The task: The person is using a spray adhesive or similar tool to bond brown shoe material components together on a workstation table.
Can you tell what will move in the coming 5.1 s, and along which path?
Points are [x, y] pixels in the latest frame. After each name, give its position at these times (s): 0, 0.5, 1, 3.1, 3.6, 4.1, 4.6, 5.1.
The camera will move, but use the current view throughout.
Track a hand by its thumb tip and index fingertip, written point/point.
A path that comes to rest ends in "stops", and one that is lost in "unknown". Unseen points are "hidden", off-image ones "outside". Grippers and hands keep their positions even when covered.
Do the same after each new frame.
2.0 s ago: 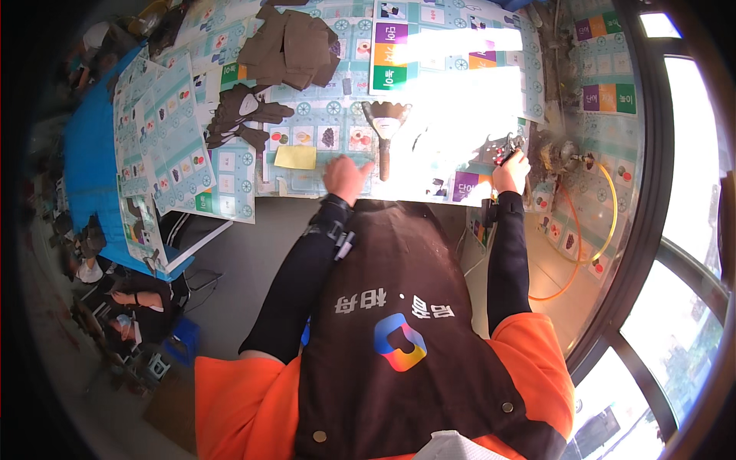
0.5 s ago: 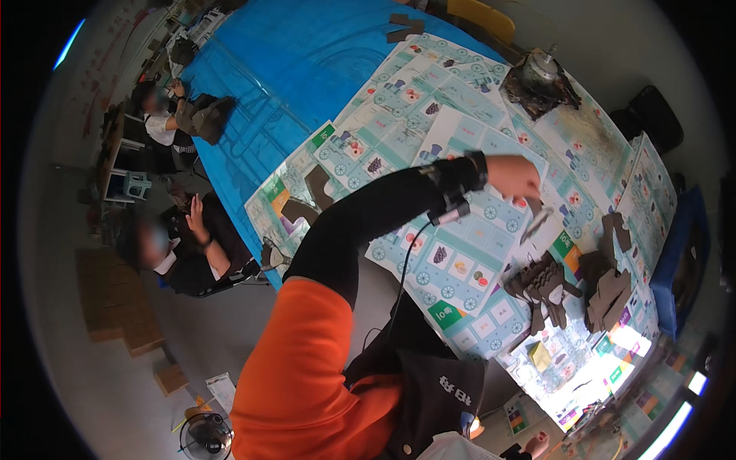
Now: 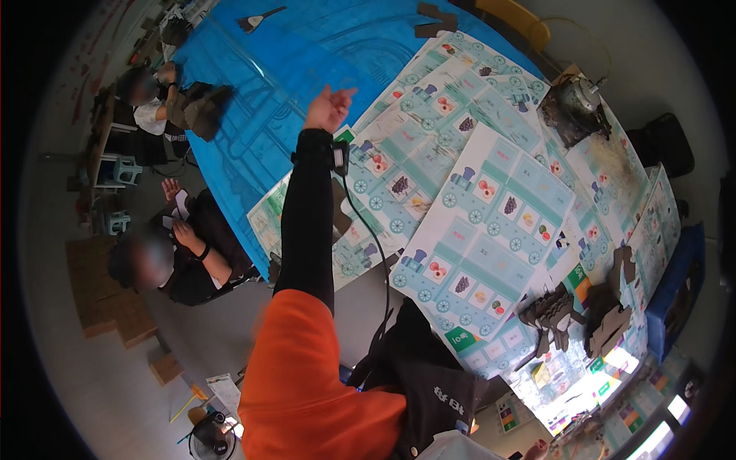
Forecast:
brown fan-shaped shoe piece with white patch: [562, 322] [562, 322] [562, 322] [564, 383] stops
yellow card: [543, 374] [543, 374] [543, 374] [550, 406] stops
left hand: [332, 86]/[352, 91] [507, 346]/[508, 346] [561, 335]/[561, 323] [548, 403]/[546, 401] stops
right hand: [538, 439]/[541, 437] [541, 437]/[543, 435] [546, 450]/[549, 448] [578, 425]/[581, 421] [572, 426]/[575, 420] [563, 424]/[567, 417] [566, 425]/[566, 422] [570, 425]/[569, 422]

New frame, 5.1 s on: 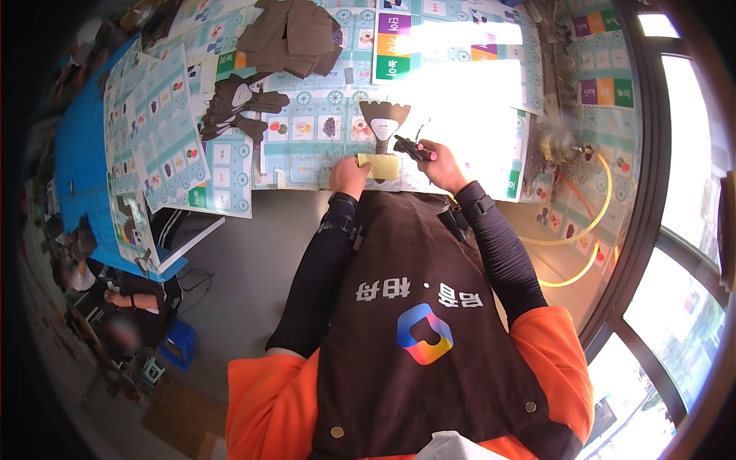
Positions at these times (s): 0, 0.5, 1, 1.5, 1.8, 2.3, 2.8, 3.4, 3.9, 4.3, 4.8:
adhesive spray gun: [414, 148] [410, 154] [423, 140] [426, 135] [430, 132] [437, 132] [419, 142] [405, 128] [402, 116] [402, 117] [408, 128]
right hand: [422, 160]/[417, 156] [420, 163]/[414, 157] [427, 151]/[424, 145] [431, 151]/[425, 142] [434, 146]/[432, 134] [435, 145]/[433, 139] [425, 154]/[420, 148] [411, 135]/[408, 128] [408, 127]/[407, 118] [410, 129]/[408, 125] [417, 135]/[415, 131]

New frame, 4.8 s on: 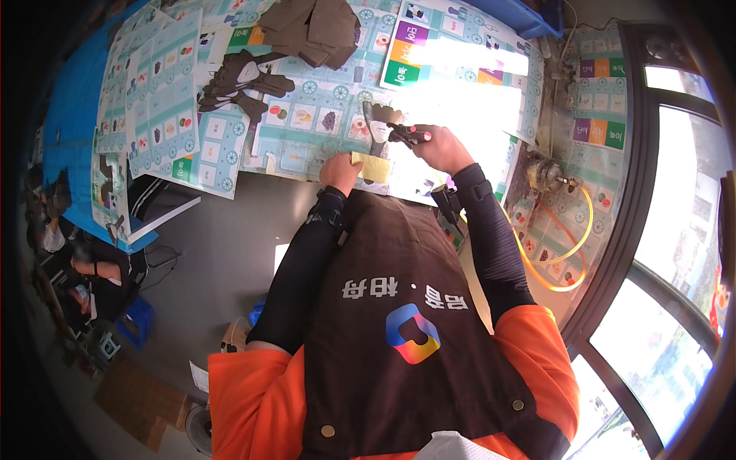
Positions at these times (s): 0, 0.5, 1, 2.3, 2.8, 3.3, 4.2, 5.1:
brown fan-shaped shoe piece with white patch: [379, 129] [379, 129] [381, 130] hidden [67, 103] stops
brown fan-shaped shoe piece with white patch: [248, 72] [248, 72] [248, 72] [248, 72] [248, 72] [251, 72] [278, 113] [392, 122]
yellow card: [371, 167] [340, 174] [282, 147] stops
adhesive spray gun: [407, 135] [484, 161] [488, 168] hidden [488, 170] stops
left hand: [361, 162]/[351, 163] [324, 169]/[318, 166] [374, 177]/[359, 167] [86, 120]/[93, 118] [135, 140]/[143, 138] [259, 85]/[261, 73] [261, 106]/[276, 110] [328, 155]/[313, 147]
right hand: [418, 142]/[416, 138] [490, 170]/[497, 155] [486, 192]/[496, 179] [402, 209]/[415, 191] [384, 197]/[392, 190] [471, 249]/[473, 242] [478, 209]/[480, 201] [490, 185]/[504, 171]

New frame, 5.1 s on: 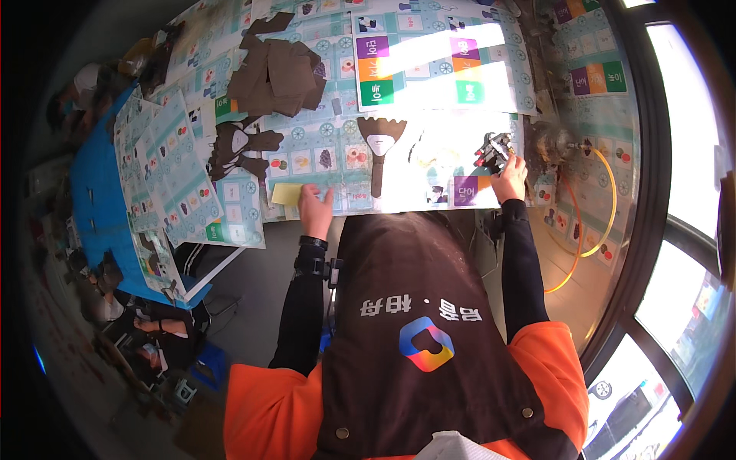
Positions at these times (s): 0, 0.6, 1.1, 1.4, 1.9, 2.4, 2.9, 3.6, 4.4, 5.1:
yellow card: [290, 194] [328, 192] [373, 180] stops
adhesive spray gun: [497, 153] [494, 155] [425, 170] [412, 171] [407, 168] [406, 165] [401, 172] [405, 169] [429, 142] [426, 152]
left hand: [332, 193]/[316, 189] [319, 195]/[320, 193] [364, 179]/[361, 181] stops
right hand: [499, 173]/[510, 155] [496, 174]/[494, 163] [436, 188]/[429, 177] [425, 181]/[421, 180] [418, 178]/[409, 168] [417, 178]/[409, 171] [414, 182]/[406, 177] [416, 180]/[408, 170] [430, 161]/[427, 151] [433, 168]/[432, 160]

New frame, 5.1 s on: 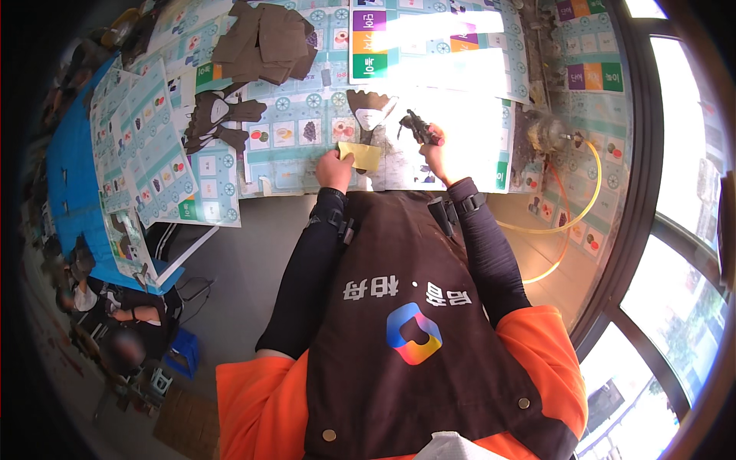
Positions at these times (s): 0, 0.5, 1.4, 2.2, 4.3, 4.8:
brown fan-shaped shoe piece with white patch: hidden hidden hidden hidden [366, 116] [345, 180]
brown fan-shaped shoe piece with white patch: [368, 117] [368, 117] [368, 117] [368, 117] [368, 117] [321, 201]
yellow card: [359, 155] [361, 155] [363, 154] [363, 154] [284, 142] [284, 142]
adhesive spray gun: [419, 129] [407, 140] [394, 112] [392, 105] [495, 147] [493, 148]
left hand: [352, 155]/[345, 159] [351, 155]/[344, 159] [351, 155]/[343, 156] [352, 155]/[343, 157] [361, 159]/[356, 162] [315, 177]/[307, 184]
right hand: [426, 146]/[424, 137] [413, 158]/[410, 145] [403, 124]/[396, 112] [402, 119]/[395, 111] [500, 164]/[513, 152] [492, 185]/[495, 175]

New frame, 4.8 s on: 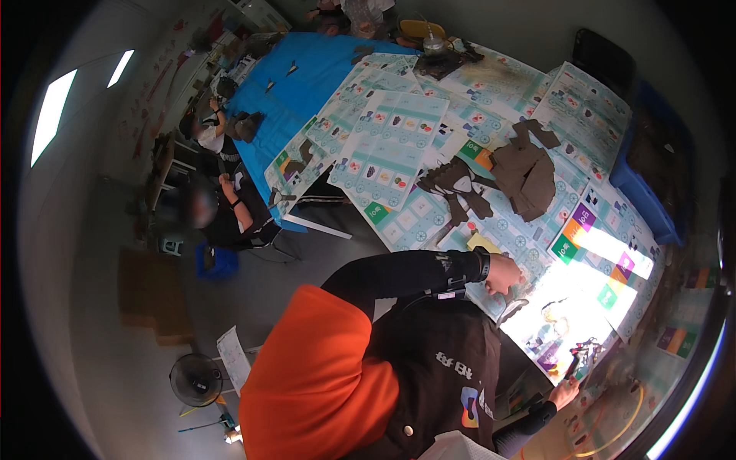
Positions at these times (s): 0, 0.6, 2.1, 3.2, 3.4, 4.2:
brown fan-shaped shoe piece with white patch: [514, 306] [309, 69] [284, 63] hidden hidden hidden
large angular brown shoe panel: hidden hidden [514, 155] [522, 325] [532, 335] [548, 318]
left hand: [501, 289]/[492, 288] [320, 94]/[328, 98] [502, 162]/[496, 143] [524, 291]/[530, 308] [539, 306]/[540, 307] [550, 306]/[551, 299]
right hand: [564, 381]/[571, 376] [506, 346]/[514, 342] [412, 429]/[417, 429] [532, 343]/[530, 329] [542, 349]/[537, 336] [565, 335]/[570, 336]

